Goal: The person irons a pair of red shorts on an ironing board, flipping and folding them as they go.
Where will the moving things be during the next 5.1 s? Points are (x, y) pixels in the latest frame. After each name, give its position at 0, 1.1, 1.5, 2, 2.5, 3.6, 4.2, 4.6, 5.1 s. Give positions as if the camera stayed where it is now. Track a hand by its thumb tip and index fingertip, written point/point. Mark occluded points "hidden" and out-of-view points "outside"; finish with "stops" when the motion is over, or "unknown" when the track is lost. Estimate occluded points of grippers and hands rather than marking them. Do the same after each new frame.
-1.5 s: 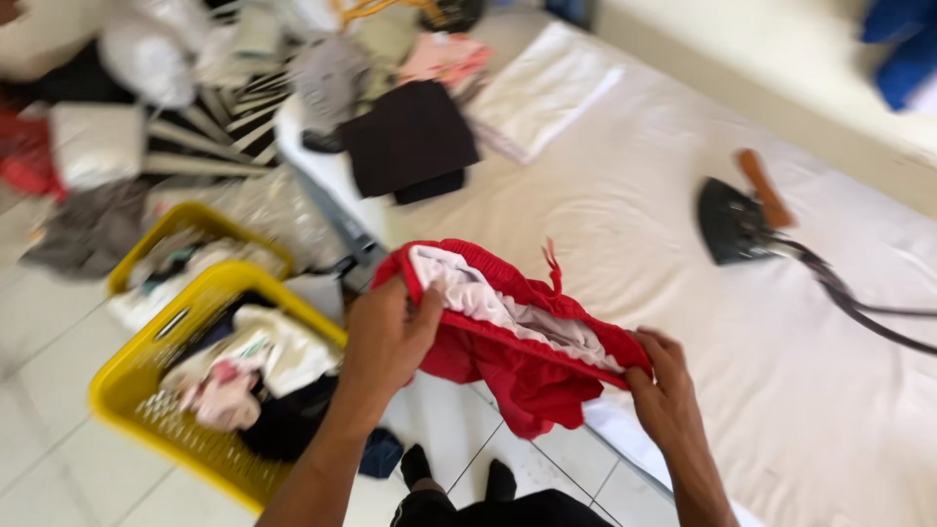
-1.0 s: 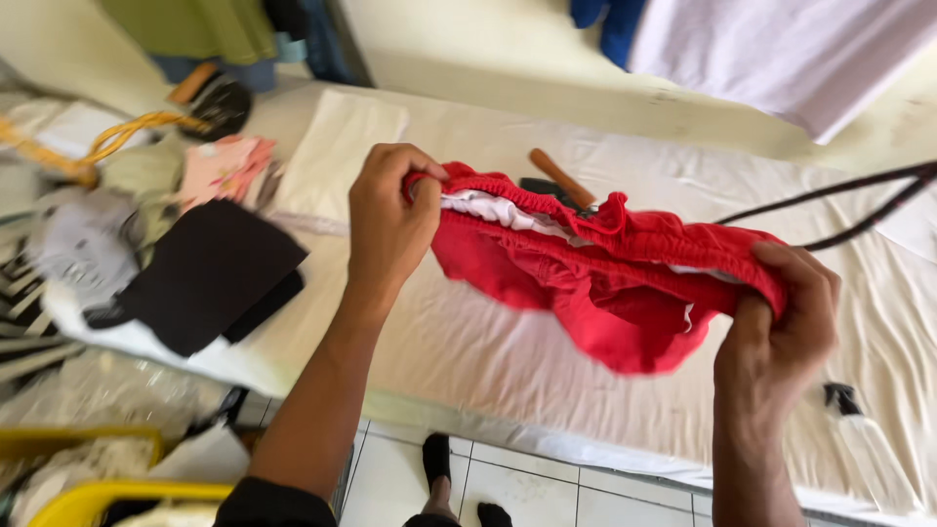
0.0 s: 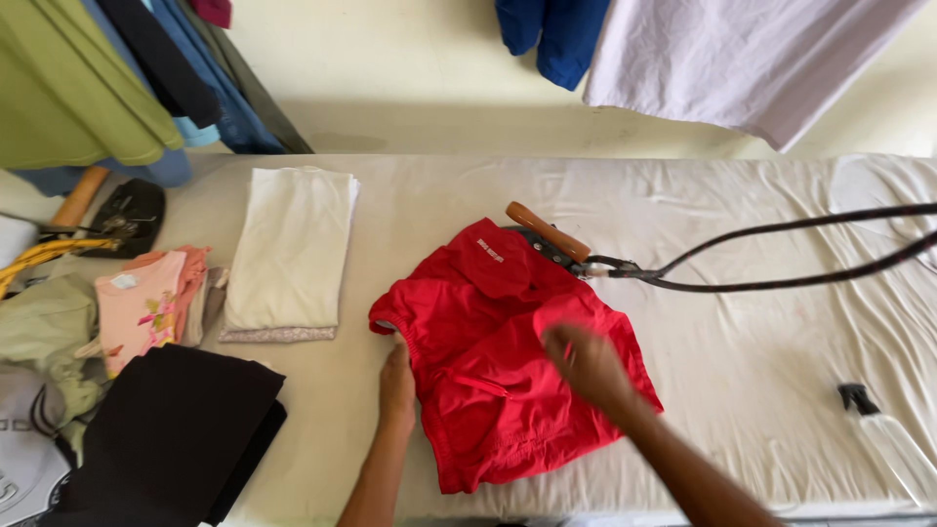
red shorts: (509, 363) (539, 348) (522, 360) (525, 363) (508, 346) (525, 313) (518, 303) (522, 310) (530, 332)
left hand: (397, 334)/(422, 334) (471, 330)/(466, 344) (426, 346)/(441, 372) (438, 313)/(418, 352) (507, 259)/(499, 254) (437, 264)/(445, 268) (444, 262)/(445, 269) (437, 273)/(406, 266) (639, 357)/(611, 344)
right hand: (548, 340)/(545, 341) (670, 332)/(677, 305) (642, 414)/(661, 428) (575, 316)/(572, 310) (574, 349)/(574, 350) (575, 230)/(580, 240) (561, 229)/(579, 236) (580, 219)/(591, 211) (615, 401)/(628, 394)

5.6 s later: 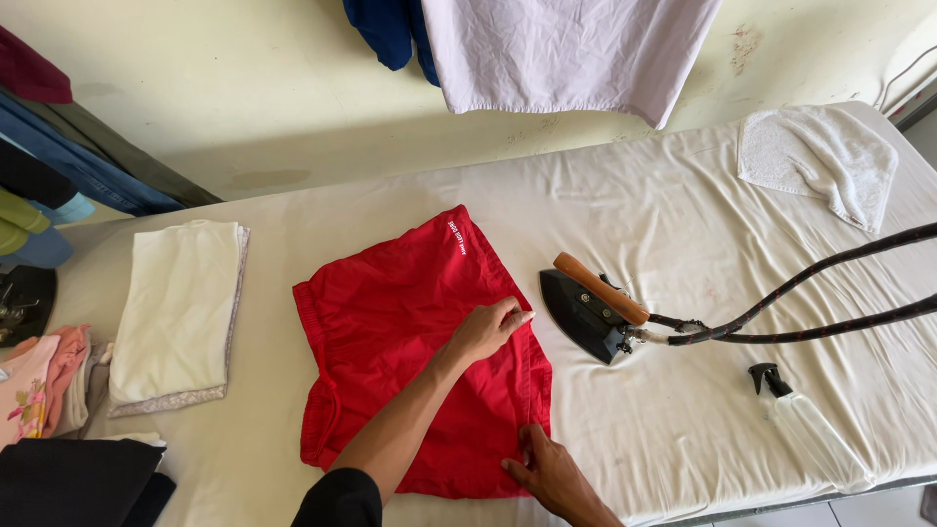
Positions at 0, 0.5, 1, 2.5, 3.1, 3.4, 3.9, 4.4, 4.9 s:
red shorts: (425, 351) (427, 355) (425, 365) (435, 369) stops
left hand: (531, 314)/(513, 326) (530, 336)/(517, 334) (529, 348)/(528, 343) (428, 496)/(416, 480) (349, 394)/(351, 397) (343, 398)/(327, 391) (406, 486)/(353, 408) (427, 450)/(405, 405) (434, 453)/(407, 403)
right hand: (506, 462)/(522, 449) (531, 517)/(545, 515) (509, 403)/(535, 373) (482, 382)/(495, 350) (457, 384)/(479, 350) (458, 385)/(478, 350) (460, 386)/(479, 349) (460, 438)/(483, 396) (461, 447)/(476, 406)

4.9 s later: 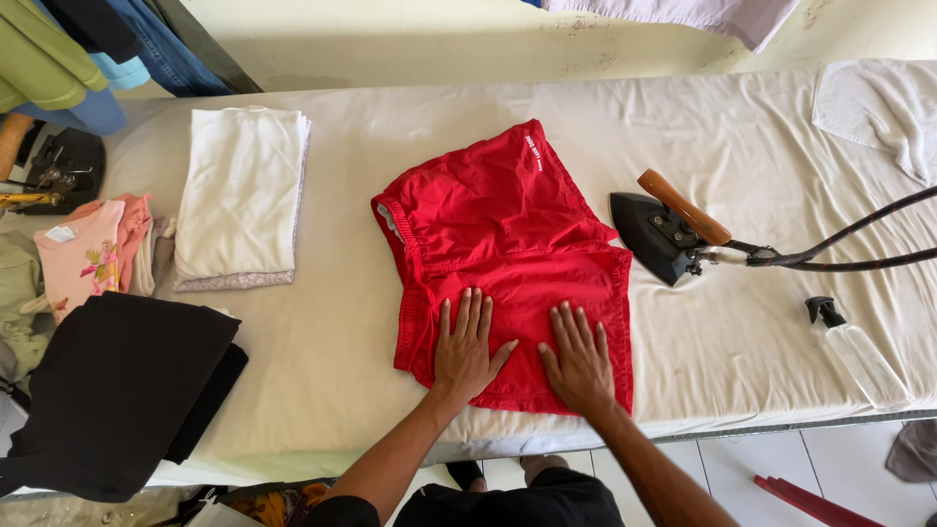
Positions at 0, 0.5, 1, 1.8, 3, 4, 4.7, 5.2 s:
black steam iron with wooden handle and dark hose: (665, 231) (665, 231) (665, 231) (663, 232) (546, 398) (555, 378) (619, 292) (472, 329)
left hand: (516, 345)/(489, 299) (584, 288)/(597, 269) (606, 262)/(618, 239) (622, 270)/(625, 246) (534, 358)/(550, 357) (448, 253)/(468, 258) (421, 293)/(408, 296) (329, 302)/(337, 301)
right hand: (539, 344)/(552, 310) (580, 298)/(598, 264) (586, 315)/(602, 278) (659, 206)/(675, 185) (542, 395)/(532, 361) (558, 373)/(555, 362) (626, 273)/(640, 269) (458, 317)/(465, 295)

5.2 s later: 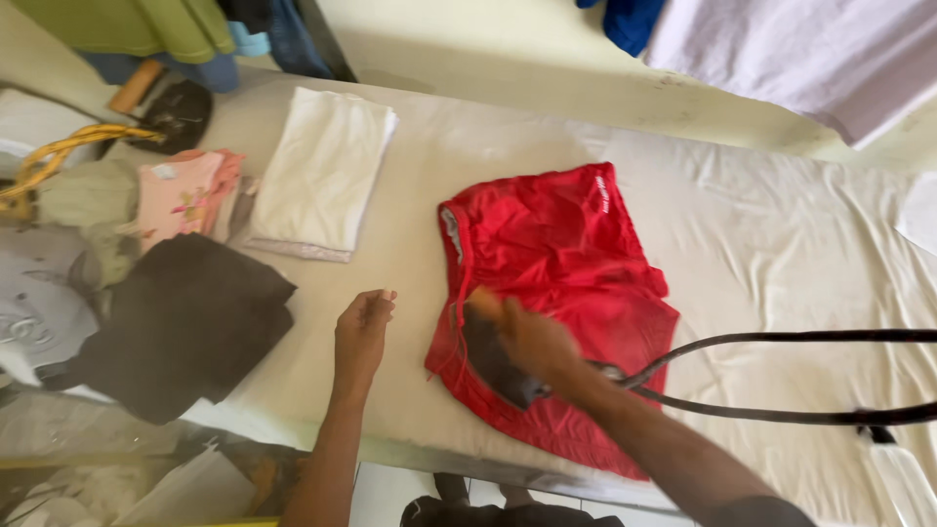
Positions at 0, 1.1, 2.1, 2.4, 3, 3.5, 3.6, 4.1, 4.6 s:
red shorts: (556, 300) (556, 300) (574, 299) (569, 287) (550, 288) (540, 261) (538, 257) (535, 273) (552, 291)
black steam iron with wooden handle and dark hose: (509, 351) (719, 407) (707, 410) (700, 406) (722, 396) stops
left hand: (387, 292)/(391, 293) (603, 295)/(602, 292) (522, 215)/(518, 210) (555, 226)/(556, 224) (593, 221)/(593, 224) (512, 202)/(507, 186) (516, 198)/(506, 183) (480, 187)/(475, 193) (560, 208)/(547, 189)
right hand: (499, 336)/(509, 316) (755, 383)/(772, 393) (737, 379)/(763, 384) (732, 365)/(741, 379) (621, 219)/(625, 224) (596, 154)/(602, 162) (594, 152)/(601, 161) (592, 157)/(599, 160) (593, 220)/(607, 206)

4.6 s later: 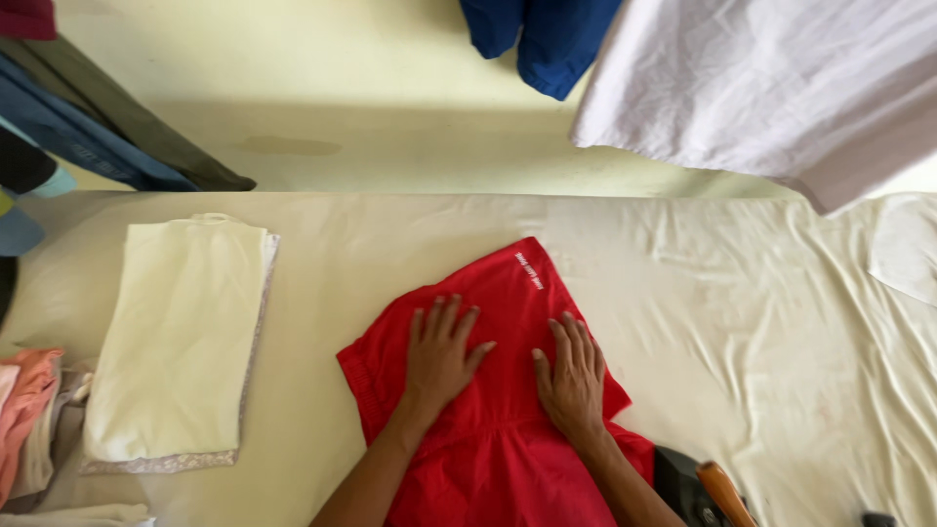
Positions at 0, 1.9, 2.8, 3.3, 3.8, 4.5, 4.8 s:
black steam iron with wooden handle and dark hose: (703, 492) (524, 350) (523, 312) (443, 380) (516, 301) (655, 329) (700, 342)
right hand: (537, 351)/(551, 324) (524, 385)/(546, 368) (517, 307)/(523, 290) (432, 363)/(430, 342) (524, 290)/(519, 256) (665, 312)/(675, 288) (731, 331)/(739, 331)

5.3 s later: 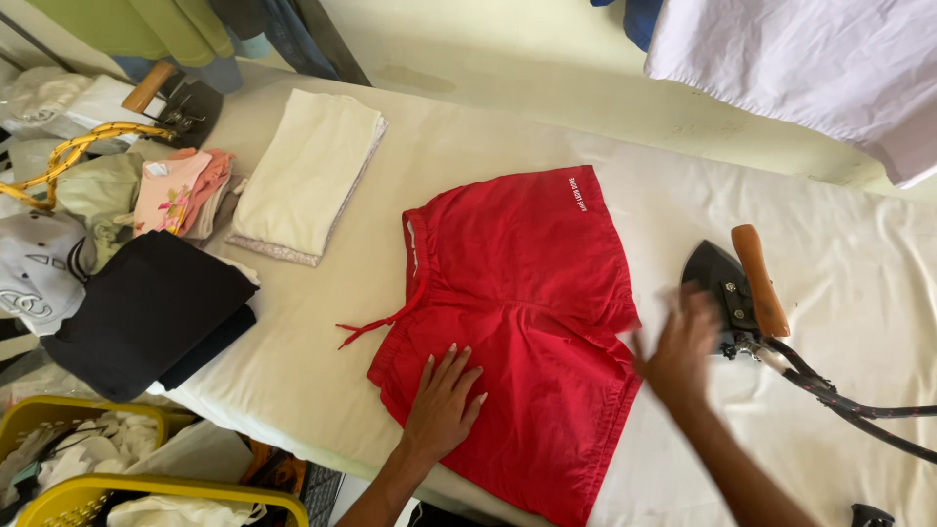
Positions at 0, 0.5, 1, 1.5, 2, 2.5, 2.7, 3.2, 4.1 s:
red shorts: (512, 329) (519, 326) (518, 310) (510, 330) (523, 294) (508, 304) (506, 303) (507, 294) (507, 296)
left hand: (483, 394)/(480, 368) (425, 456)/(439, 417) (407, 403)/(422, 400) (390, 407)/(422, 397) (416, 268)/(422, 264) (422, 253)/(420, 256) (418, 252)/(416, 256) (560, 329)/(552, 301) (576, 368)/(575, 337)
right hand: (639, 331)/(665, 296) (543, 523)/(539, 484) (612, 487)/(595, 485) (670, 403)/(657, 402) (576, 182)/(579, 178) (566, 202)/(579, 195) (612, 280)/(615, 285) (605, 367)/(603, 367) (624, 351)/(627, 365)

